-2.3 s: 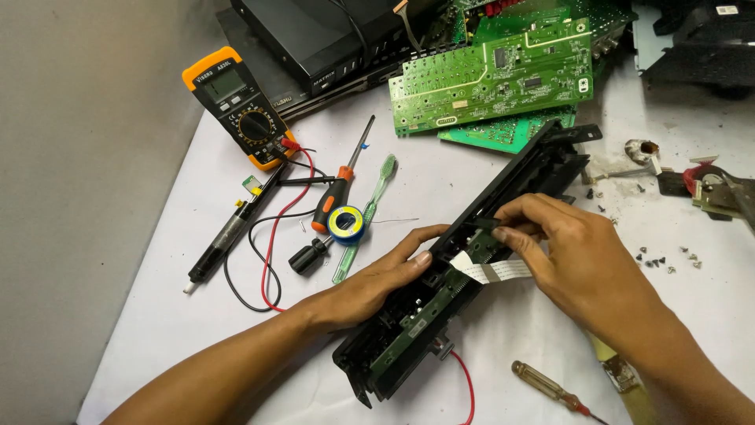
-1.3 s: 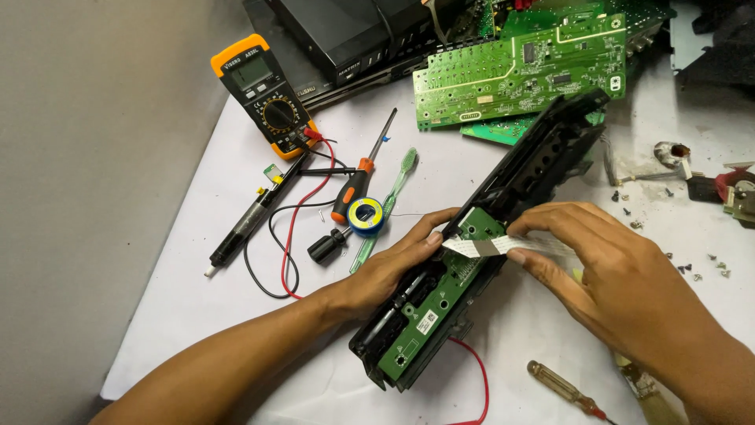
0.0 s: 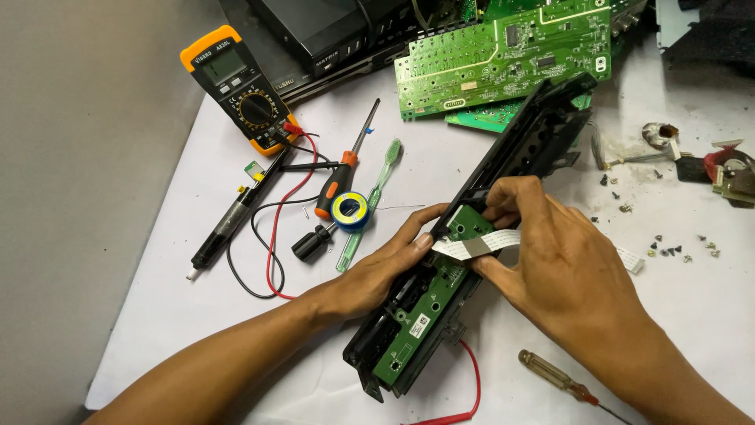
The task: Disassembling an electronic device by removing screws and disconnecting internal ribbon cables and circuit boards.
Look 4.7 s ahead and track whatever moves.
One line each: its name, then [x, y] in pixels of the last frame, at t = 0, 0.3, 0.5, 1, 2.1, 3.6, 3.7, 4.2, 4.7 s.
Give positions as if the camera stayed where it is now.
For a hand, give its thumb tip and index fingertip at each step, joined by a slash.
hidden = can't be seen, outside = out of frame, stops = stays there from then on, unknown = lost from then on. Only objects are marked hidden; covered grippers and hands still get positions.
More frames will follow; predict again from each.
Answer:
long black plastic panel: [472, 234] [472, 231] [469, 229] [467, 232] [462, 230] [463, 224] stops
white ribbon cable: [501, 240] [504, 239] [505, 237] [509, 236] [491, 232] [493, 239] [493, 239] [481, 239] [485, 243]
left hand: [426, 235]/[456, 211] [424, 233]/[455, 208] [424, 231]/[454, 204] [428, 236]/[456, 206] [419, 236]/[456, 206] [428, 308]/[445, 196] [426, 308]/[444, 196] [428, 307]/[444, 195] [428, 306]/[448, 204]
right hand: [475, 260]/[498, 199] [476, 254]/[500, 182] [489, 249]/[492, 174] [510, 238]/[490, 209] [472, 253]/[469, 202] [473, 253]/[472, 197] [472, 256]/[470, 196] [465, 272]/[464, 223] [493, 274]/[484, 225]

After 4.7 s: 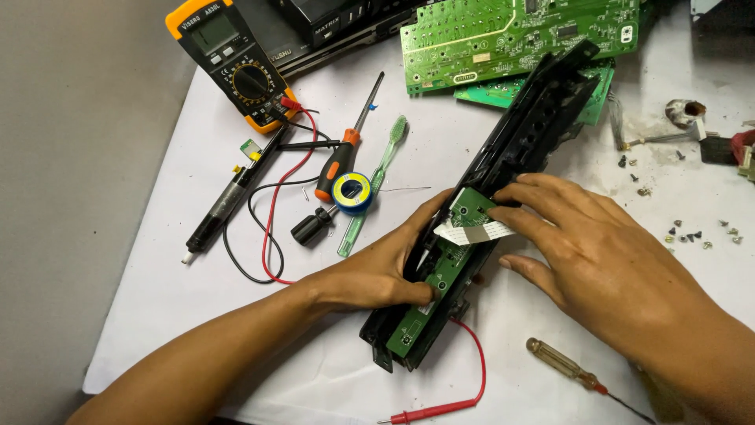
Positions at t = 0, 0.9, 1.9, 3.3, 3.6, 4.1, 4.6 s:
long black plastic panel: [475, 209] [474, 209] [471, 212] [463, 227] [465, 222] [463, 209] [462, 222]
narrow green circuit board: [440, 275] [440, 275] [436, 278] [435, 294] [431, 291] [433, 277] [430, 286]
white ribbon cable: [495, 230] [512, 229] [597, 220] [468, 130] [450, 114] [438, 96] [411, 125]
left hand: [434, 295]/[456, 188] [432, 295]/[454, 188] [444, 268]/[454, 192] [441, 282]/[463, 207] [436, 281]/[460, 209] [436, 263]/[449, 183] [438, 273]/[452, 198]
right hand: [503, 263]/[495, 211] [499, 280]/[477, 230] [505, 275]/[480, 200] [511, 75]/[498, 65] [501, 7]/[462, 9] [493, 202]/[451, 167] [456, 203]/[443, 199]

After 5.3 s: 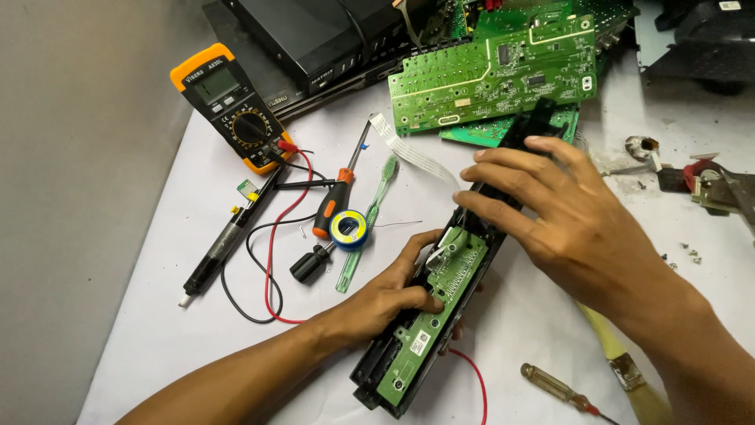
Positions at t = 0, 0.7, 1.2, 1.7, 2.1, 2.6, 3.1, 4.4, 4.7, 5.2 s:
long black plastic panel: [458, 257] [461, 255] [460, 263] [466, 252] [472, 223] [480, 226] [473, 223] [468, 227] [476, 223] [477, 224]
narrow green circuit board: [432, 316] [435, 317] [433, 320] [439, 319] [465, 299] [485, 301] [474, 294] [474, 298] [482, 297] [483, 298]
white ribbon cable: [429, 165] [436, 174] [383, 201] [379, 226] [399, 209] [405, 220] [408, 211] [399, 216] [405, 217] [406, 217]
left hand: [436, 302]/[449, 233] [441, 306]/[452, 231] [438, 306]/[452, 238] [446, 304]/[451, 231] [474, 284]/[452, 215] [495, 287]/[462, 231] [483, 288]/[450, 232] [483, 290]/[464, 238] [492, 291]/[473, 240] [492, 291]/[475, 242]
right hand: [500, 205]/[462, 192] [494, 252]/[459, 228] [481, 219]/[447, 212] [599, 224]/[587, 207] outside [702, 260]/[701, 256] [711, 264]/[708, 257] [686, 258]/[684, 250] [659, 251]/[655, 235] [690, 246]/[675, 230]

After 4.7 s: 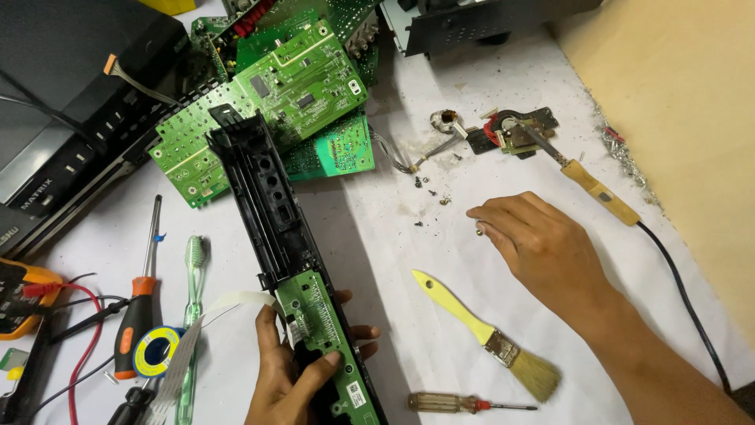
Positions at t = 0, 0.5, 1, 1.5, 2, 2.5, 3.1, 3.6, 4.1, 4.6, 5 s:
long black plastic panel: [297, 281] [298, 282] [296, 282] [295, 281] [296, 281] [298, 284] [307, 290] [309, 294] stops
small metal screw: [445, 201] [445, 201] [445, 201] [445, 201] [445, 201] [444, 202] [454, 229] hidden hidden hidden hidden
left hand: [335, 351]/[307, 296] [334, 351]/[309, 297] [334, 351]/[308, 296] [334, 353]/[309, 298] [333, 351]/[308, 298] [335, 350]/[307, 296] [339, 350]/[307, 292] [332, 352]/[286, 282] [330, 352]/[287, 282] [333, 356]/[295, 286] [332, 355]/[286, 282]
right hand: [484, 224]/[473, 213] [506, 210]/[487, 200] [484, 216]/[445, 200] [500, 221]/[443, 213] [464, 213]/[456, 200] [447, 207]/[444, 196] [456, 238]/[460, 227] [305, 326]/[291, 315] [312, 296]/[284, 300] [300, 295]/[295, 311] [294, 302]/[285, 300]

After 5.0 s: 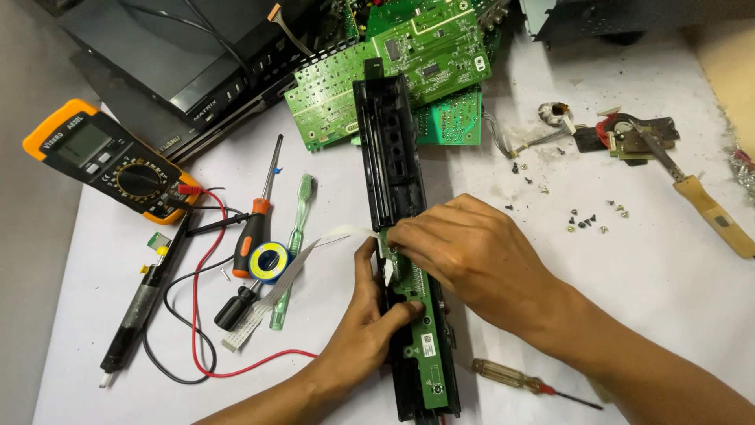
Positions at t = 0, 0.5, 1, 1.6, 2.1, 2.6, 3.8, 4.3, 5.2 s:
right hand: [400, 243]/[395, 238] [399, 238]/[391, 243] [401, 245]/[387, 251] [403, 245]/[384, 242] [403, 243]/[393, 244] [395, 248]/[398, 239] [401, 252]/[395, 240] [411, 241]/[393, 241] [418, 241]/[395, 247]

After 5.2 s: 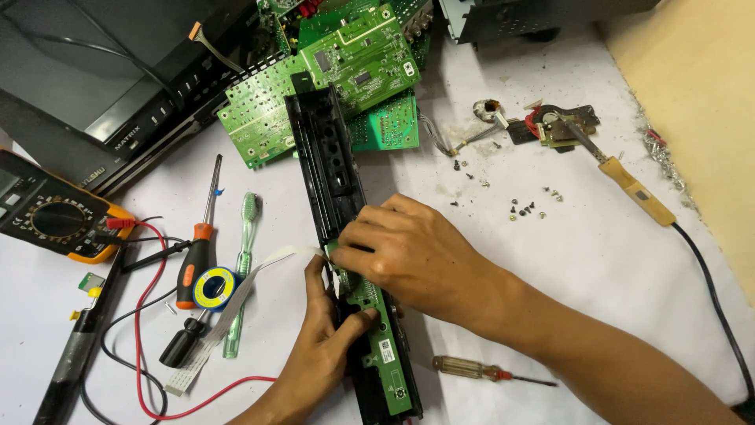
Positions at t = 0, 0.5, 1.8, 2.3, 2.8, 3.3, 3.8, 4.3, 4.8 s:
narrow green circuit board: [370, 325] [370, 325] [371, 325] [374, 323] [375, 323] [375, 322] [374, 321] [362, 318] [377, 362]
white ribbon cable: [254, 272] [251, 273] [256, 271] [252, 271] [253, 271] [255, 270] [257, 270] [247, 263] [235, 292]
left hand: [370, 308]/[337, 246] [371, 311]/[335, 246] [371, 310]/[333, 246] [370, 308]/[333, 240] [372, 309]/[334, 241] [373, 307]/[333, 242] [371, 307]/[332, 241] [356, 302]/[309, 241] [342, 307]/[295, 243]
right hand: [364, 247]/[341, 255] [356, 247]/[345, 258] [361, 229]/[358, 256] [360, 242]/[345, 257] [352, 233]/[350, 256] [358, 242]/[343, 251] [352, 250]/[337, 246] [503, 260]/[499, 232] [251, 322]/[251, 312]

